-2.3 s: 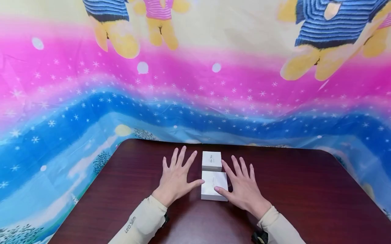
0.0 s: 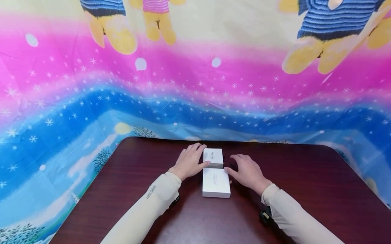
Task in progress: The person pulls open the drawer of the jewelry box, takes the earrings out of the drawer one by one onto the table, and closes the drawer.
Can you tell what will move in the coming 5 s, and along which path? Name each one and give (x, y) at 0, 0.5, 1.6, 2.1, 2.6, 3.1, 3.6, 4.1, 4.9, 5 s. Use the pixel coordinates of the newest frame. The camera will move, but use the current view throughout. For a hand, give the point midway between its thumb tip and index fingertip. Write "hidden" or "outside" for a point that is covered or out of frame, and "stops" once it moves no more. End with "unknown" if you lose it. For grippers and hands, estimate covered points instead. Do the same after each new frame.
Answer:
right hand: (231, 163) (231, 162) (231, 158) (231, 158) (228, 157) (229, 155) (227, 158) stops

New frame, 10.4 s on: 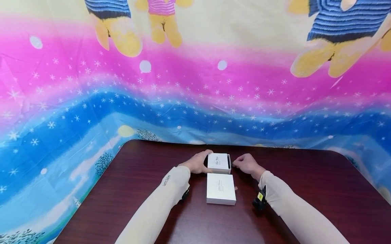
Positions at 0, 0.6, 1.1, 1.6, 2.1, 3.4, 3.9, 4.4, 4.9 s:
right hand: (236, 165) (236, 165) (236, 165) (236, 165) (239, 165) (244, 166) stops

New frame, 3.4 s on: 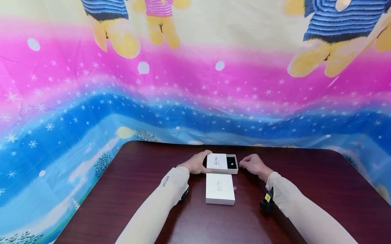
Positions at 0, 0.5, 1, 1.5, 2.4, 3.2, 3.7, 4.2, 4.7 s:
right hand: (242, 165) (242, 166) (243, 165) (245, 165) (247, 165) (249, 166) (250, 166) stops

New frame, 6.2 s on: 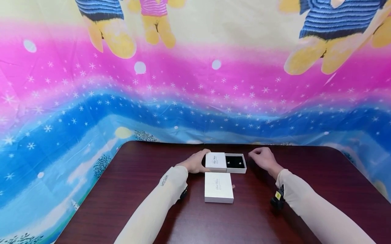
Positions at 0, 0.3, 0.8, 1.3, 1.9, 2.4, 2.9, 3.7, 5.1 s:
right hand: (252, 155) (249, 154) (246, 154) (242, 156) (239, 156) (237, 157) (235, 159) (232, 161) (234, 164)

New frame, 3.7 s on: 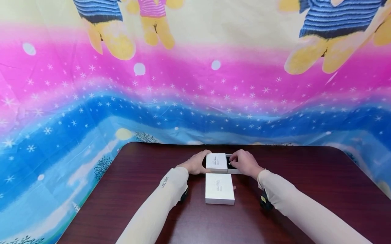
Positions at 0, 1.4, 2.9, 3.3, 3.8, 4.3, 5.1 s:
small silver earring: (229, 163) hidden (230, 159) (231, 158) (234, 156) (236, 154) (241, 153)
right hand: (233, 162) (235, 164) (235, 162) (236, 161) (240, 158) (241, 156) (246, 153)

